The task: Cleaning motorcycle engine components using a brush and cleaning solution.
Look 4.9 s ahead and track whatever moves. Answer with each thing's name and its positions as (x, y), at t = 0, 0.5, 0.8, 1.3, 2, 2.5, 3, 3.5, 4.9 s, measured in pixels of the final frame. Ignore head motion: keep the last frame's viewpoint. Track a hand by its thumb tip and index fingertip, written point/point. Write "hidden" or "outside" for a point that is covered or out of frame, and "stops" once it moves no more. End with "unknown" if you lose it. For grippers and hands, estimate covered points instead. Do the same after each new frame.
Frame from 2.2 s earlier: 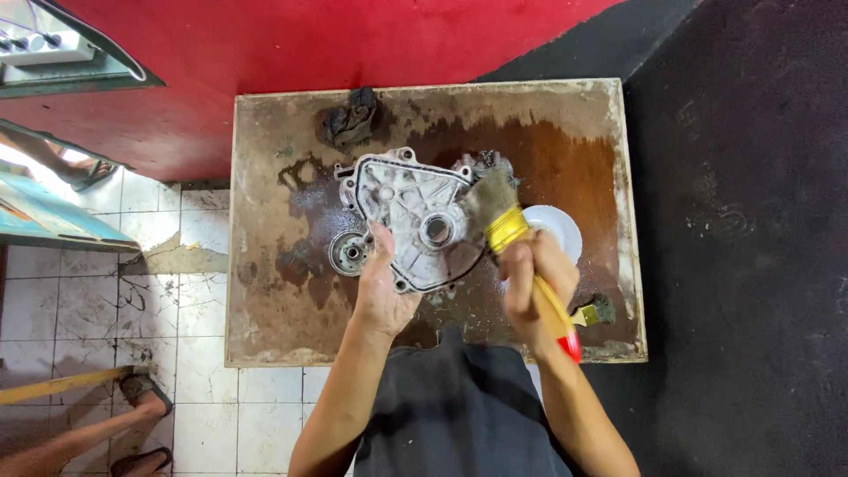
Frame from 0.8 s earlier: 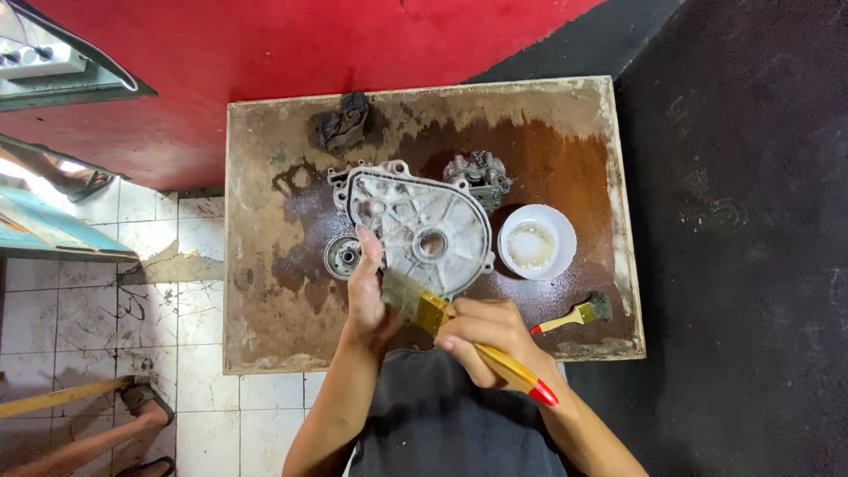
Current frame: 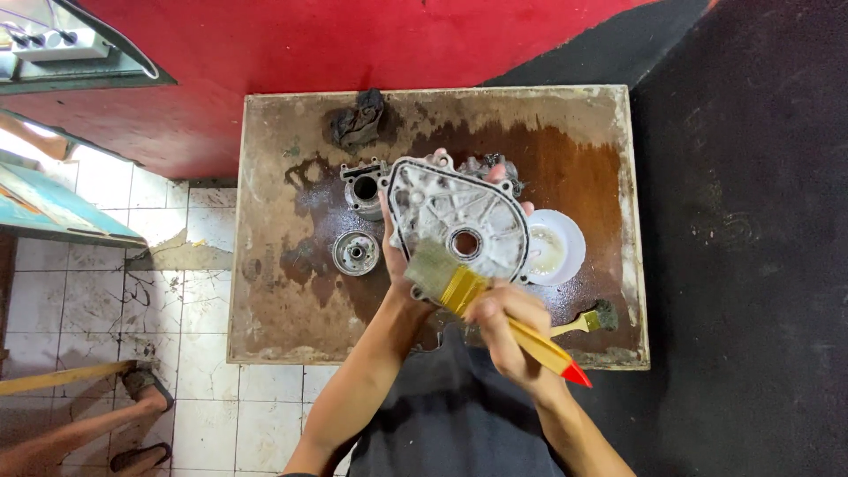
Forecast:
silver crankcase cover: (456, 225) (424, 258) (437, 244) (438, 225) (444, 249) (450, 254) (449, 262) (458, 251) (463, 251)
large paintbrush with red-tipped yellow handle: (493, 310) (508, 278) (514, 274) (610, 306) (488, 315) (513, 307) (521, 291) (483, 317) (477, 299)
left hand: (383, 190)/(443, 159) (422, 220)/(455, 237) (441, 219)/(470, 230) (408, 227)/(395, 197) (418, 262)/(394, 236) (425, 272)/(395, 252) (424, 274)/(401, 254) (422, 264)/(408, 238) (434, 280)/(419, 231)
right hand: (496, 293)/(481, 310) (500, 291)/(482, 300) (517, 292)/(500, 313) (627, 312)/(595, 316) (485, 311)/(479, 316) (512, 305)/(506, 316) (523, 282)/(508, 297) (470, 313)/(471, 320) (472, 293)/(465, 312)

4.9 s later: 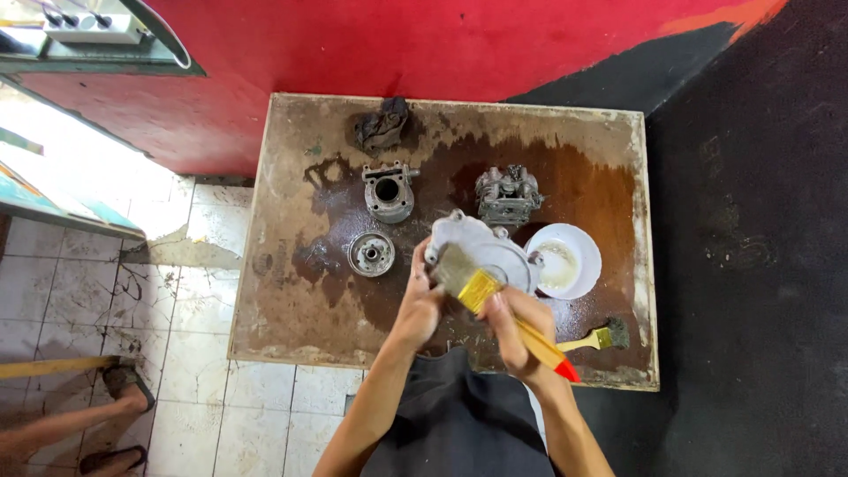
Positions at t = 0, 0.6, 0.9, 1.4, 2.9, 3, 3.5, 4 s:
silver crankcase cover: (482, 260) (460, 252) (465, 243) (466, 234) (471, 250) (470, 258) (470, 255) (470, 263)
large paintbrush with red-tipped yellow handle: (500, 306) (505, 331) (505, 335) (528, 328) (502, 309) (493, 329) (523, 307) (522, 310)
left hand: (452, 286)/(439, 238) (428, 254)/(414, 231) (427, 252)/(400, 234) (432, 244)/(413, 215) (442, 256)/(426, 233) (437, 257)/(423, 234) (448, 258)/(436, 235) (436, 257)/(424, 232)
right hand: (496, 299)/(486, 318) (500, 322)/(494, 330) (500, 325)/(495, 338) (530, 323)/(518, 339) (496, 309)/(488, 319) (479, 320)/(472, 328) (522, 295)/(508, 315) (521, 298)/(503, 310)

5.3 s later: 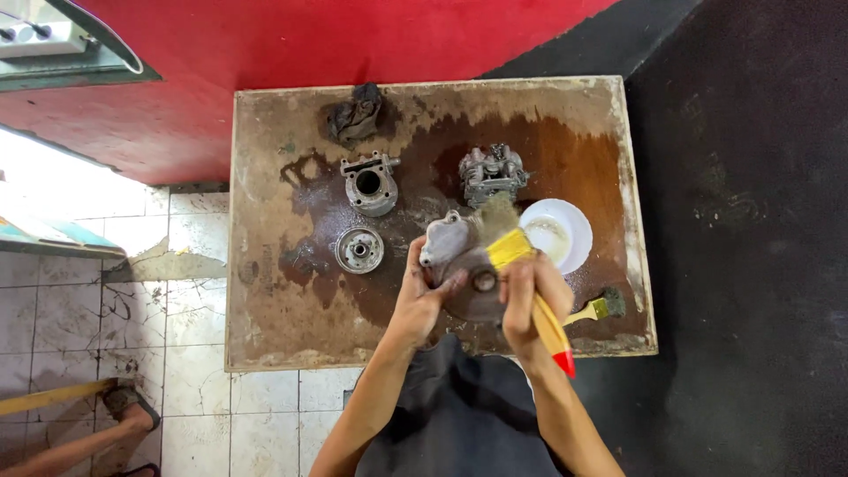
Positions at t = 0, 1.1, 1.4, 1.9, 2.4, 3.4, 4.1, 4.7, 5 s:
silver crankcase cover: (466, 268) (451, 260) (453, 254) (459, 251) (462, 241) (457, 247) stops
large paintbrush with red-tipped yellow handle: (522, 274) (498, 339) (504, 322) (550, 286) (526, 308) (564, 283) (574, 277) (567, 282) (573, 273)
left hand: (462, 277)/(441, 237) (429, 264)/(411, 238) (430, 256)/(430, 250) (434, 258)/(430, 244) (420, 239)/(443, 227) (398, 238)/(438, 219) (395, 241)/(434, 218) (395, 241)/(432, 220) (402, 241)/(438, 218)
right hand: (523, 263)/(508, 284) (488, 331)/(485, 343) (492, 314)/(486, 319) (553, 272)/(535, 285) (530, 301)/(513, 304) (558, 266)/(562, 266) (569, 260)/(583, 271) (561, 271)/(571, 278) (574, 254)/(581, 265)

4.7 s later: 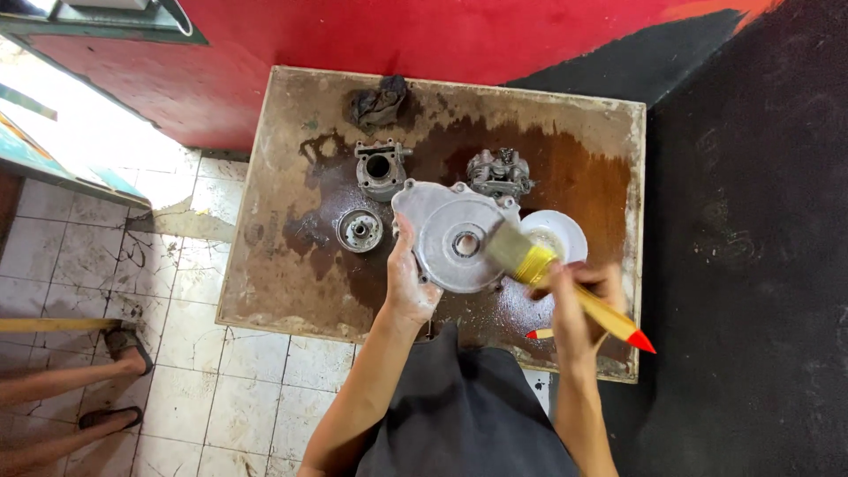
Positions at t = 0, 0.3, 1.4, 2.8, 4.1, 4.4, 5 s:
silver crankcase cover: (457, 235) (462, 236) (462, 236) (474, 261) (447, 229) (455, 233) (455, 231)
large paintbrush with red-tipped yellow handle: (559, 282) (566, 273) (509, 299) (529, 269) (554, 279) (555, 274) (535, 284)
left hand: (398, 217)/(438, 203) (404, 217)/(443, 202) (403, 218)/(449, 215) (437, 236)/(474, 230) (377, 214)/(409, 182) (384, 219)/(421, 200) (392, 211)/(422, 181)
right hand: (555, 270)/(564, 279) (569, 254)/(575, 266) (498, 287)/(510, 295) (534, 251)/(543, 263) (561, 261)/(567, 278) (561, 257)/(568, 272) (536, 262)/(545, 280)

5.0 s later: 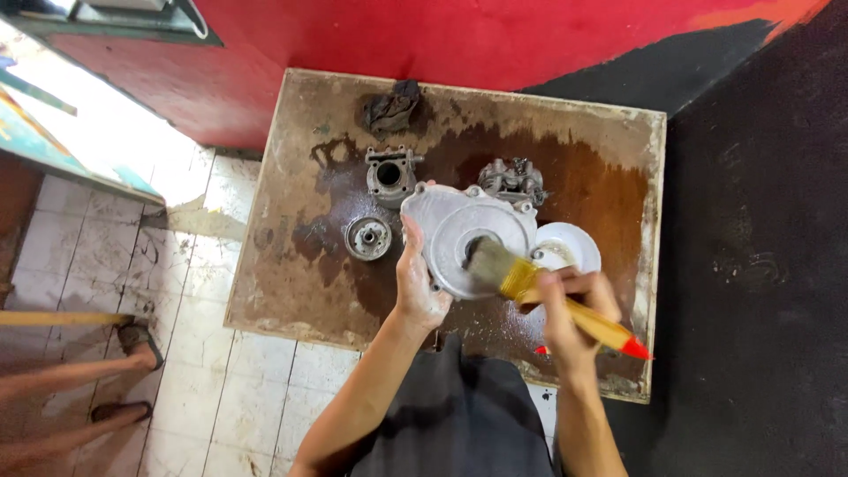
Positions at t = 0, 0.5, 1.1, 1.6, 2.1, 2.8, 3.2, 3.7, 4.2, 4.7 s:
silver crankcase cover: (468, 238) (468, 231) (471, 235) (483, 243) (490, 241) (433, 262) (469, 239) (468, 219) (475, 210) (474, 208)
large paintbrush with red-tipped yellow handle: (549, 295) (552, 283) (562, 281) (522, 291) (509, 293) (543, 310) (499, 292) (501, 257) (500, 258) (539, 313)
metal cylinder block: (390, 175) (390, 175) (390, 175) (390, 175) (390, 175) (390, 175) (390, 175) (390, 175) (390, 175) (416, 127)
left hand: (403, 217)/(435, 186) (402, 214)/(438, 195) (405, 218)/(438, 186) (417, 218)/(455, 193) (436, 230)/(441, 215) (403, 236)/(413, 238) (450, 219)/(440, 217) (452, 218)/(438, 206) (455, 217)/(447, 204) (418, 202)/(418, 181)
right hand: (551, 273)/(559, 292) (561, 266)/(569, 285) (572, 262)/(581, 278) (521, 274)/(528, 288) (503, 278)/(516, 290) (534, 286)/(536, 296) (491, 267)/(486, 276) (488, 240)/(495, 258) (488, 240)/(496, 259) (547, 284)/(528, 296)

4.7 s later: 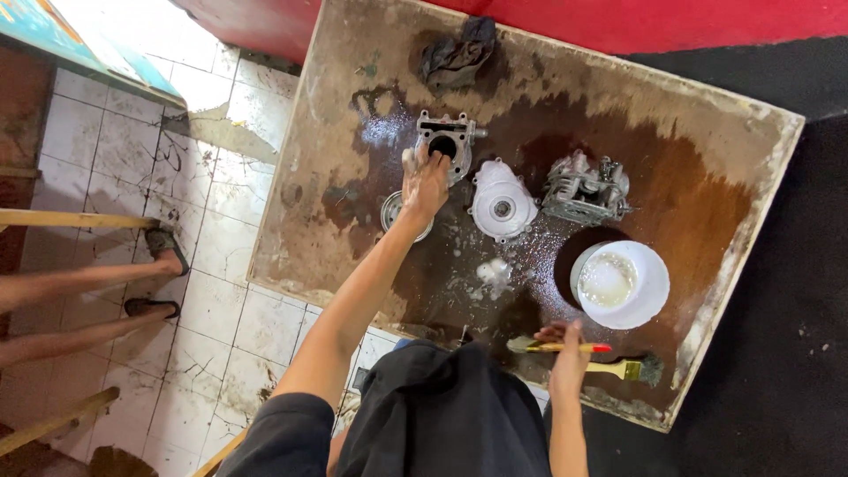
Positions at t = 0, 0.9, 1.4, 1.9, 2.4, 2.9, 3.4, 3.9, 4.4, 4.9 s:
silver crankcase cover: (502, 201) (502, 201) (502, 201) (506, 212) (498, 177) (500, 186) stops
large paintbrush with red-tipped yellow handle: (556, 347) (574, 360) (531, 313) (514, 265) (528, 220) (636, 316) (652, 281) (628, 297) (540, 273) (547, 265)
metal cylinder block: (444, 147) (448, 191) (446, 219) (447, 243) (459, 253) (510, 272) (492, 278) (491, 305) (490, 298) (488, 298)
left hand: (441, 184)/(444, 159) (453, 203)/(458, 190) (451, 228)/(457, 210) (452, 261)/(456, 239) (448, 275)/(458, 263) (490, 285)/(505, 269) (478, 281)/(496, 258) (489, 277)/(486, 235) (490, 272)/(466, 220) (488, 273)/(467, 222)
right hand: (573, 318)/(548, 322) (596, 338)/(581, 338) (534, 284)/(524, 281) (518, 237)/(510, 247) (520, 195)/(516, 194) (665, 311)/(652, 318) (649, 282)/(656, 285) (644, 300)/(633, 298) (545, 278)/(541, 276) (549, 262)/(548, 269)

